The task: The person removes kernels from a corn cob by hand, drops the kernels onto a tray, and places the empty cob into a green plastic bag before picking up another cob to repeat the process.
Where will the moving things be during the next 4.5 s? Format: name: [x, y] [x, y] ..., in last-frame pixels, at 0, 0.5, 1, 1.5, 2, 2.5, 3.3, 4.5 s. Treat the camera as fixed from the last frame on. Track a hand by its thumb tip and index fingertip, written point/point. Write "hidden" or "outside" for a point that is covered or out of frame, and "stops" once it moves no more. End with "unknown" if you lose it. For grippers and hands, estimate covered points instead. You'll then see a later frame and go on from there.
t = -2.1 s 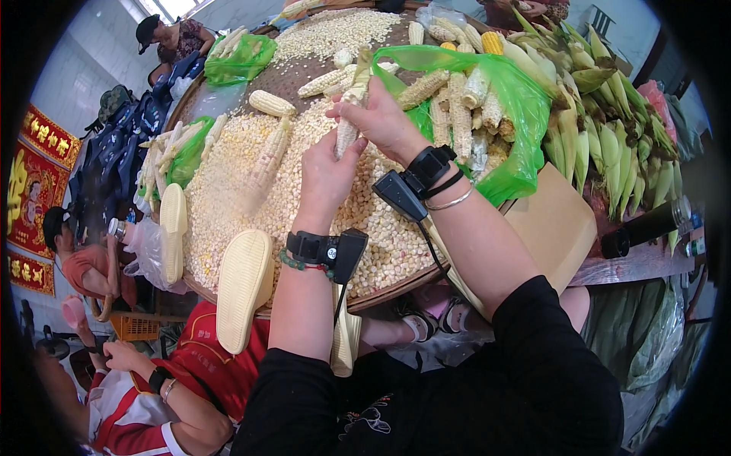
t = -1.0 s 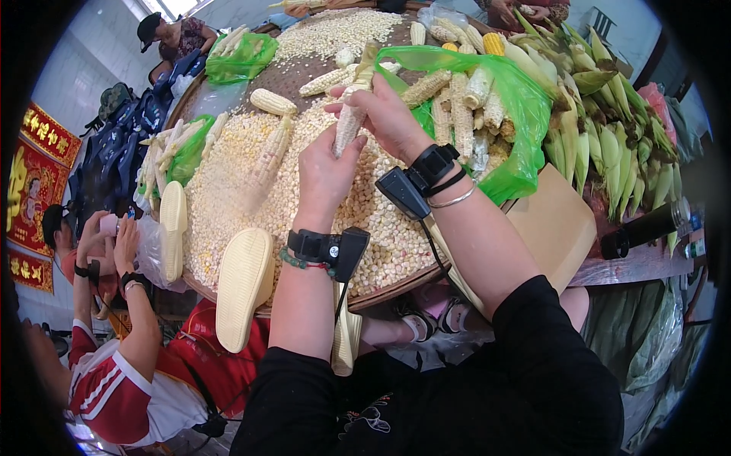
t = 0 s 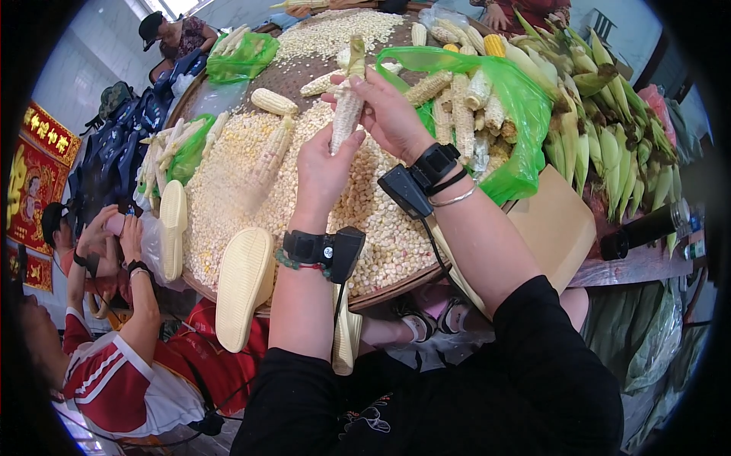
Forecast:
right hand: [355, 76]/[342, 71] [351, 82]/[340, 81] [349, 82]/[336, 79] [346, 88]/[343, 87] [344, 91]/[343, 84] [339, 98]/[342, 86] [344, 93]/[350, 90] [346, 89]/[348, 91]

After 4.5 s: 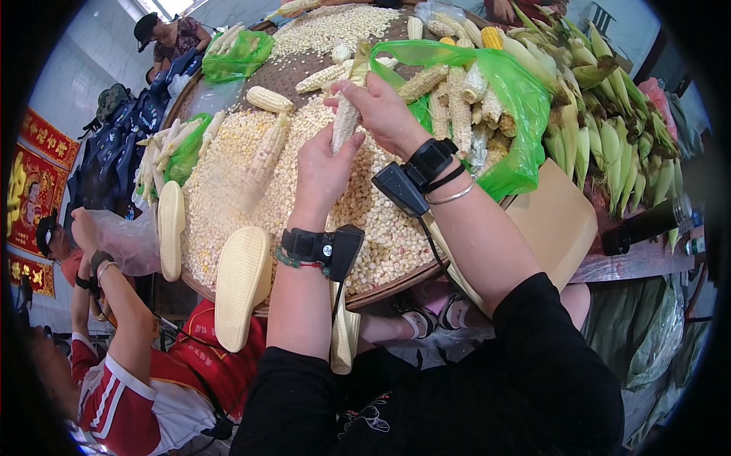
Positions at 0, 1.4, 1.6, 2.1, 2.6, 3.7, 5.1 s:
right hand: [340, 84]/[342, 87] [346, 84]/[351, 83] [347, 83]/[348, 76] [344, 83]/[350, 58] [349, 79]/[340, 78] [347, 76]/[343, 74] [350, 74]/[338, 82]

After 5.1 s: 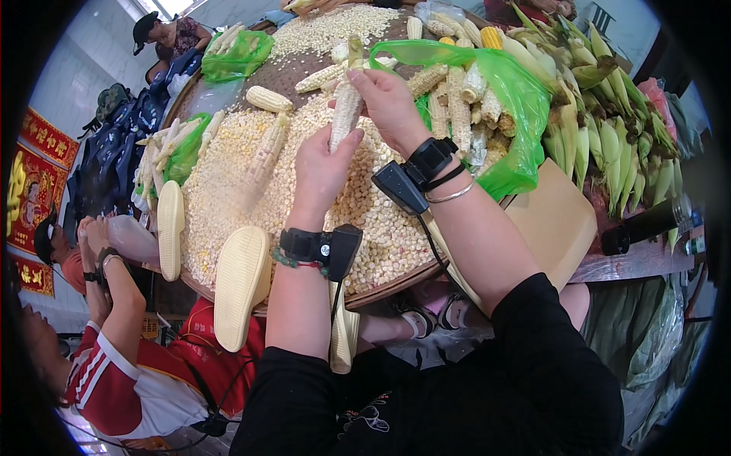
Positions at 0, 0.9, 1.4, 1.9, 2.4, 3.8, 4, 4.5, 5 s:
right hand: [350, 74]/[337, 82] [351, 71]/[339, 77] [346, 75]/[340, 80] [340, 87]/[342, 82] [339, 85]/[341, 80] [344, 81]/[343, 82] [339, 83]/[342, 81] [346, 76]/[340, 80] [347, 75]/[338, 81]

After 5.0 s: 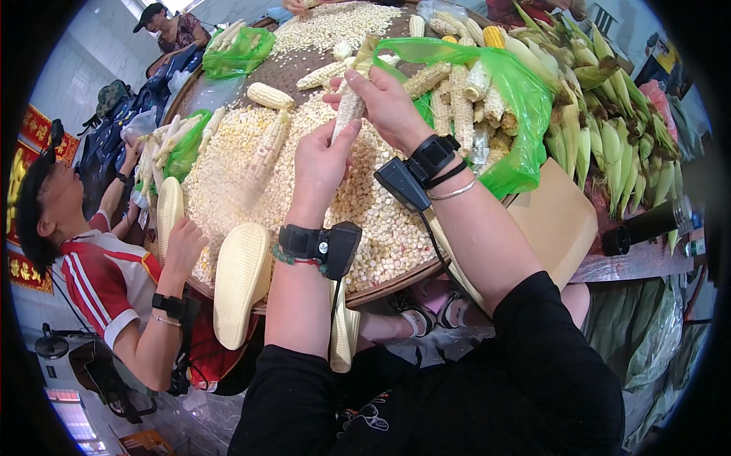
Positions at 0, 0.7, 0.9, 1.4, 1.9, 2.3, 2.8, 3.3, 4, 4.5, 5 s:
left hand: [355, 124]/[358, 136] [348, 121]/[354, 134] [348, 121]/[354, 134] [350, 121]/[358, 132] [355, 126]/[352, 126] [364, 129]/[355, 125] [358, 130]/[350, 128] [368, 131]/[355, 124] [363, 129]/[352, 122] [367, 130]/[359, 124] [348, 116]/[364, 134]
right hand: [348, 72]/[339, 78] [347, 76]/[336, 70] [347, 76]/[337, 70] [350, 78]/[340, 69] [351, 74]/[348, 74] [348, 78]/[352, 74] [341, 91]/[350, 77] [339, 86]/[352, 76] stops

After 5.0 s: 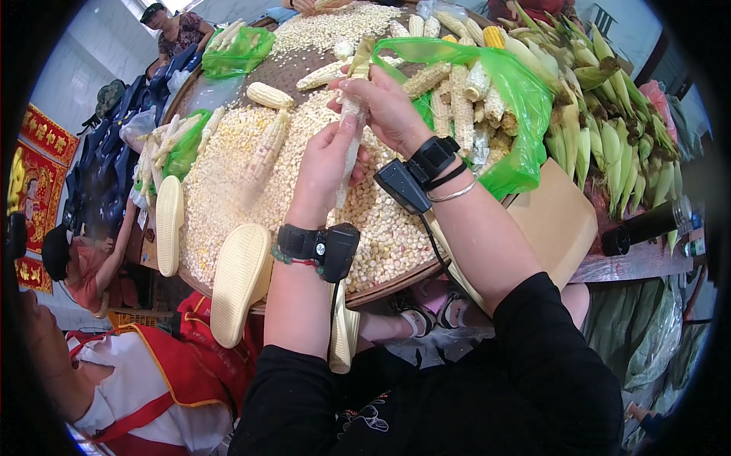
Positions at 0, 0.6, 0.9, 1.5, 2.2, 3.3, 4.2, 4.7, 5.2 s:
left hand: [348, 116]/[364, 134] [362, 124]/[367, 143] [348, 118]/[358, 137] [365, 124]/[369, 144] [353, 120]/[358, 140] [355, 121]/[359, 140] [356, 124]/[348, 141] stops
right hand: [344, 83]/[343, 75] [342, 80]/[346, 83] [334, 86]/[340, 78] [338, 81]/[347, 84] [338, 91]/[343, 81] [339, 89]/[345, 76] [335, 95]/[349, 77] [342, 99]/[352, 71] [339, 91]/[347, 73]

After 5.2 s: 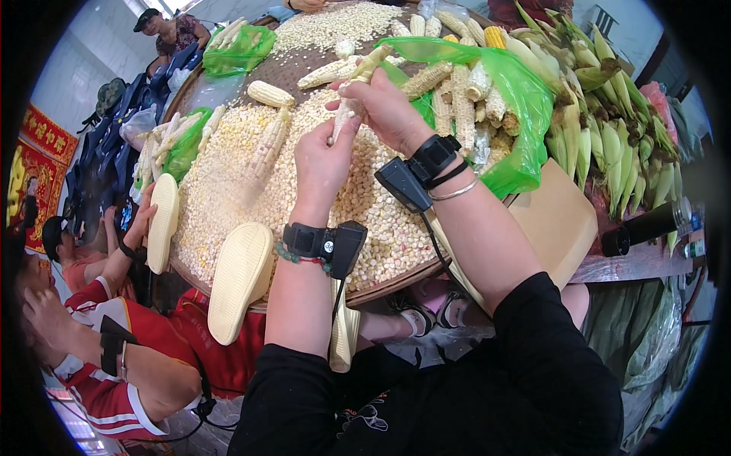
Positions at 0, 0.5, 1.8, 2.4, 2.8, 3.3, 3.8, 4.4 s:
left hand: [355, 119]/[351, 140] [352, 121]/[354, 142] [354, 122]/[345, 121] [358, 125]/[351, 125] [358, 125]/[354, 130] [357, 124]/[338, 112] stops
right hand: [341, 90]/[348, 71] [333, 94]/[350, 82] [335, 86]/[342, 80] [343, 89]/[343, 83] [347, 90]/[340, 86] [338, 87]/[347, 81] stops

